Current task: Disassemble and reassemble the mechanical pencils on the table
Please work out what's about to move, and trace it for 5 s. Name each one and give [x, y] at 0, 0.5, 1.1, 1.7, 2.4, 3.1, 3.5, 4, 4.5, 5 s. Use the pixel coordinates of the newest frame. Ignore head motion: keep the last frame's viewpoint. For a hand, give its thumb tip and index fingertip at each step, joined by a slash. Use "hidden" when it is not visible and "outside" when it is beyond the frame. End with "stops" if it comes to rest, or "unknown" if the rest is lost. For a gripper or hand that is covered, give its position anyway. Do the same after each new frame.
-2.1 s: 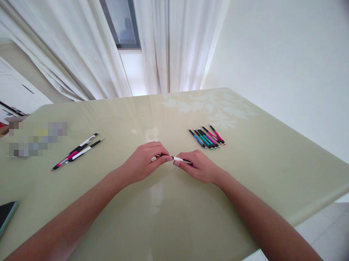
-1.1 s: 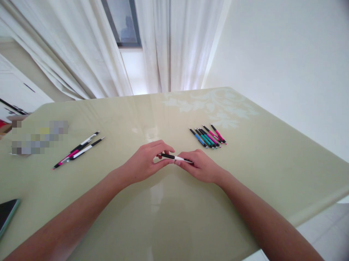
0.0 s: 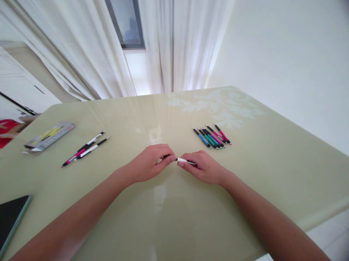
white pencil barrel with black clip: [185, 161] [186, 161] [186, 160] [188, 155] [191, 153] [192, 155] [192, 155] [194, 155] stops
black pencil grip section: [170, 157] [171, 158] [172, 157] [174, 151] [178, 150] [177, 151] [177, 152] [179, 151] stops
small silver pencil tip: hidden hidden hidden hidden [119, 144] [168, 148] [168, 151] [166, 145] [171, 147] [172, 149]
left hand: [176, 157]/[174, 163] [175, 155]/[171, 164] [175, 156]/[171, 163] [154, 132]/[158, 133] [124, 145]/[122, 144] [170, 151]/[174, 148] [172, 154]/[175, 152] [166, 146]/[167, 143] [172, 150]/[170, 147] [172, 149]/[173, 147]
right hand: [179, 164]/[185, 169] [180, 163]/[184, 168] [180, 163]/[185, 168] [182, 157]/[185, 164] [183, 152]/[186, 164] [182, 153]/[184, 164] [183, 155]/[183, 164] [184, 155]/[184, 159] stops

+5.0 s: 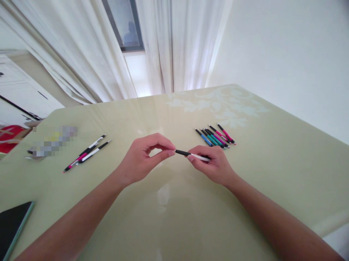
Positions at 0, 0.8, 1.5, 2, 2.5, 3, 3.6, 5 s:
white pencil barrel with black clip: [198, 157] [199, 157] [199, 157] [199, 158] [194, 161] [190, 163] [187, 161] [192, 154]
black pencil grip section: [183, 153] [183, 153] [183, 153] [182, 153] [180, 158] [176, 161] [173, 159] [166, 150]
small silver pencil tip: [174, 151] [173, 150] [174, 150] [173, 151] hidden hidden [165, 158] hidden
left hand: [174, 152]/[174, 150] [176, 154]/[176, 148] [174, 150]/[172, 153] [174, 151]/[173, 152] [177, 157]/[178, 159] [177, 157]/[174, 160] [175, 161]/[176, 158] [173, 152]/[173, 152]
right hand: [188, 157]/[188, 161] [189, 157]/[188, 160] [189, 157]/[189, 161] [189, 158]/[188, 161] [184, 163]/[184, 165] [181, 164]/[181, 165] [180, 163]/[181, 164] [186, 155]/[184, 156]

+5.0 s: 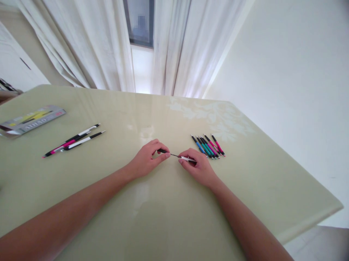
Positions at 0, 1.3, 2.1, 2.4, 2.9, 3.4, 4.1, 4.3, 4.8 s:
white pencil barrel with black clip: [188, 159] [189, 159] [180, 152] [190, 145] [192, 145] stops
black pencil grip section: [163, 152] [158, 148] [152, 144] [156, 149] [154, 151] [154, 148] [164, 150] [171, 144] [176, 147]
thin dark refill tube: [174, 155] [170, 152] stops
left hand: [170, 154]/[169, 154] [165, 148]/[165, 150] [161, 142]/[163, 143] [164, 148]/[169, 147] [167, 149]/[168, 150] [165, 146]/[164, 148] [159, 150]/[169, 141] [162, 148]/[165, 133] [161, 147]/[168, 142]
right hand: [181, 159]/[179, 160] [181, 156]/[179, 159] [176, 147]/[177, 151] [189, 143]/[185, 138] [172, 152]/[172, 149] [165, 154]/[166, 151] [167, 154]/[166, 151] [175, 148]/[175, 150] [180, 147]/[180, 149]

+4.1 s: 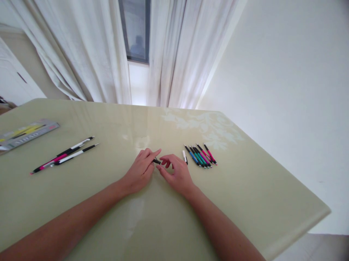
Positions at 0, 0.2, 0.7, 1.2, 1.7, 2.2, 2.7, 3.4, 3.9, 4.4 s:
black pencil grip section: [156, 161] [163, 154] [168, 157] [168, 157] [168, 157] [168, 157] [168, 157] [168, 156] [163, 163] [160, 160]
thin dark refill tube: [159, 163] [159, 163] [159, 163] [160, 167] [164, 163] [162, 160] [163, 164] [158, 154] [156, 163] [161, 159]
left hand: [152, 161]/[162, 151] [155, 159]/[158, 144] [154, 158]/[161, 152] [159, 164]/[159, 166] [155, 156]/[158, 157] [153, 153]/[156, 155] [159, 162]/[161, 162] [152, 154]/[154, 154] [159, 161]/[161, 161] [158, 158]/[159, 150]
right hand: [160, 165]/[159, 161] [168, 158]/[168, 160] [173, 157]/[174, 159] [166, 169]/[165, 169] [176, 168]/[174, 168] [175, 164]/[176, 166] [170, 161]/[171, 159] [171, 158]/[170, 154] [162, 165]/[162, 159] [168, 157]/[167, 158]

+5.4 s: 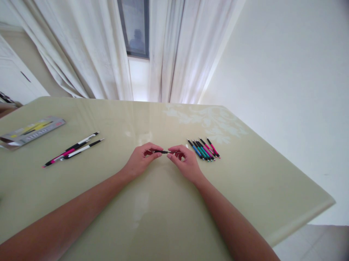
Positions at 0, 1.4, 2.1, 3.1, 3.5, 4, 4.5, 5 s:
white pencil barrel with black clip: hidden [178, 149] [173, 156] [175, 156] stops
left hand: [163, 153]/[163, 151] [161, 152]/[163, 150] [163, 157]/[165, 155] [159, 148]/[161, 150] [162, 152]/[162, 154] [161, 149]/[162, 153] [162, 152]/[163, 159] [162, 153]/[163, 157]
right hand: [169, 155]/[169, 151] [180, 151]/[173, 149] [170, 155]/[165, 157] [170, 153]/[169, 160] [171, 153]/[174, 164] stops

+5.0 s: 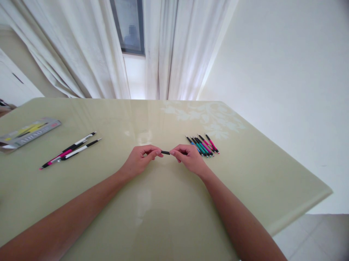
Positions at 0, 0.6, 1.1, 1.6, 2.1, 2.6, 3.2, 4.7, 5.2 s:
white pencil barrel with black clip: [177, 154] [175, 156] [177, 149] [176, 145] [178, 147] [179, 147] [177, 148] stops
left hand: [160, 150]/[162, 154] [164, 157]/[164, 156] [160, 150]/[160, 148] stops
right hand: [171, 150]/[174, 159] [172, 147]/[171, 141] [192, 133]/[180, 141] [187, 138]/[183, 140] [191, 135]/[180, 149] [193, 134]/[184, 149] [176, 143]/[169, 148] [175, 146]/[167, 149] [174, 146]/[167, 148]

